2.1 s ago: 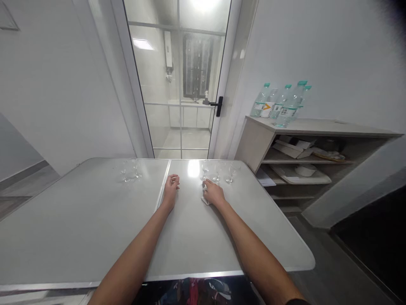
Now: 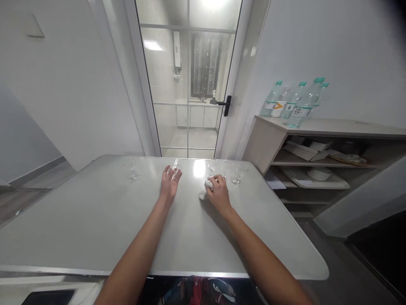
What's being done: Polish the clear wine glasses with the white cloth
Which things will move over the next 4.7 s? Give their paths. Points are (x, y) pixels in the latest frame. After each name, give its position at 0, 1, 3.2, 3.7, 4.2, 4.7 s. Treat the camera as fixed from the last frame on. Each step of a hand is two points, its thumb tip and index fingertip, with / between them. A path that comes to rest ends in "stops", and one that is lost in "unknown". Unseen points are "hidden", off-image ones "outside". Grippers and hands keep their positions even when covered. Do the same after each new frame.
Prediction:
white cloth: (205, 191) (196, 186) (207, 192) (211, 187) (210, 184) (212, 183)
clear wine glass: (174, 169) (193, 184) (202, 187) (207, 186) (205, 183) (204, 182)
left hand: (171, 169)/(169, 167) (195, 186)/(193, 176) (192, 185)/(190, 187) (203, 191)/(203, 188) (200, 188)/(199, 189) (198, 188)/(197, 190)
right hand: (209, 185)/(207, 183) (197, 196)/(200, 176) (205, 184)/(210, 176) (212, 180)/(216, 175) (205, 189)/(211, 176) (225, 176)/(216, 167)

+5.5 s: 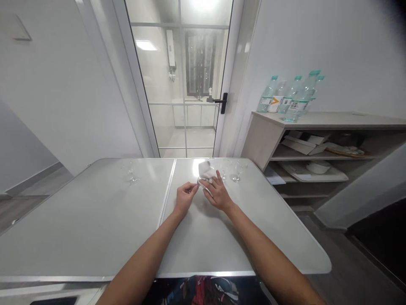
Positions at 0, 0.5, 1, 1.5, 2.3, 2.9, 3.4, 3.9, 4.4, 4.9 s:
white cloth: (207, 172) (209, 187) (203, 197) (197, 201) (209, 183) (206, 191) (204, 188) hidden hidden hidden
clear wine glass: (204, 178) (207, 183) (204, 181) (192, 186) (190, 180) (198, 189) (193, 183) (194, 183) (220, 180) (226, 181)
left hand: (199, 187)/(199, 189) (199, 188)/(197, 190) (202, 188)/(203, 184) (191, 182)/(195, 178) (191, 184)/(187, 174) (201, 199)/(198, 181) (196, 190)/(193, 175) (199, 189)/(194, 176) (196, 185)/(193, 176) (197, 185)/(196, 181)
right hand: (204, 191)/(197, 184) (222, 175)/(214, 174) (201, 192)/(201, 180) (197, 198)/(198, 198) (210, 182)/(210, 182) (206, 192)/(207, 188) (206, 190)/(208, 191) (200, 213)/(190, 197) (217, 204)/(216, 195) unknown

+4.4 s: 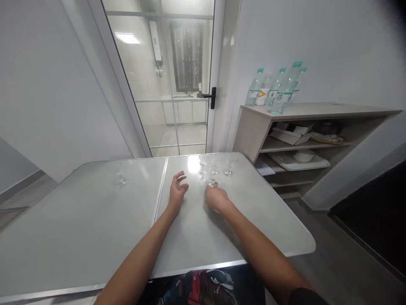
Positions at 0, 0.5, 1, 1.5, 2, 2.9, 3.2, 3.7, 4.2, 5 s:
white cloth: hidden hidden (186, 197) (190, 205) (197, 191) (194, 182) (197, 184) (199, 183) (200, 183) (192, 197)
clear wine glass: (212, 175) (218, 177) (225, 178) stops
clear wine glass: (121, 177) (121, 177) (121, 177) (120, 173) (177, 178) (190, 183) (191, 182) (191, 182) (193, 181) (187, 191)
left hand: (188, 183)/(185, 174) (189, 183)/(187, 178) (129, 175)/(114, 177) (128, 168)/(115, 169) (182, 181)/(178, 169) (191, 191)/(189, 179) (184, 182)/(177, 183) (176, 179)/(174, 184) (178, 181)/(176, 186) (177, 186)/(175, 189)

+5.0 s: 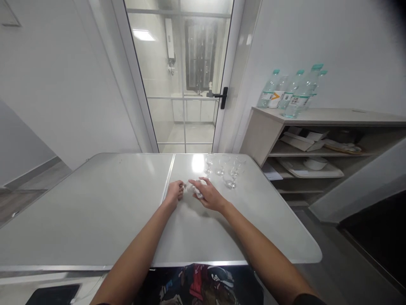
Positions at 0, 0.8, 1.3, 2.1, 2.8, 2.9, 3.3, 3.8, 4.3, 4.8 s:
white cloth: (198, 194) (204, 185) (207, 180) (197, 183) (194, 183) (192, 185) (198, 193) (196, 194) (196, 194) (196, 187)
clear wine glass: (193, 187) (197, 182) (200, 178) (197, 190) (199, 174) (198, 174) (197, 171) (190, 178) stops

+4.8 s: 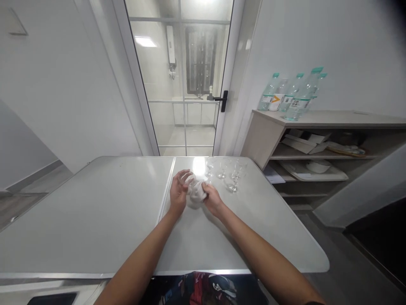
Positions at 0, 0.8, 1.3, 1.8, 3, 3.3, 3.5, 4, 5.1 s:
white cloth: (197, 191) (202, 194) (202, 201) hidden hidden hidden hidden hidden (206, 212)
clear wine glass: (188, 181) (198, 191) (194, 183) (190, 183) (196, 182) (215, 180) stops
left hand: (186, 185)/(184, 172) (200, 195)/(198, 180) (196, 187)/(190, 175) (192, 182)/(184, 174) (198, 186)/(190, 177) (185, 180)/(186, 178) (186, 180)/(187, 179) (190, 182)/(191, 193) (200, 192)/(195, 207)
right hand: (203, 181)/(200, 184) (198, 190)/(200, 188) (207, 190)/(203, 189) (197, 207)/(189, 200) (199, 206)/(195, 201) (211, 202)/(213, 191) (213, 202)/(216, 189) (192, 217)/(190, 217) (200, 208)/(195, 211)

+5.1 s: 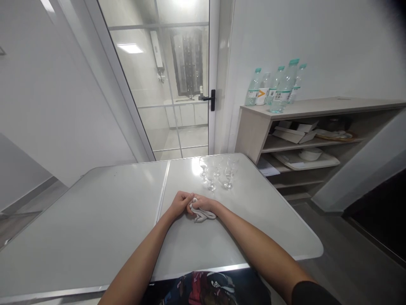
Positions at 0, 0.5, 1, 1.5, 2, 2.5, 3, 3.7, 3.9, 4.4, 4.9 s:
left hand: (194, 193)/(191, 209) (194, 193)/(190, 208) (194, 194)/(191, 207) (194, 194)/(191, 207) (194, 194)/(190, 208) (194, 194)/(191, 208) (194, 193)/(191, 208) (194, 194)/(190, 207) (194, 194)/(190, 207) (193, 182)/(193, 180) (209, 168)/(219, 159)

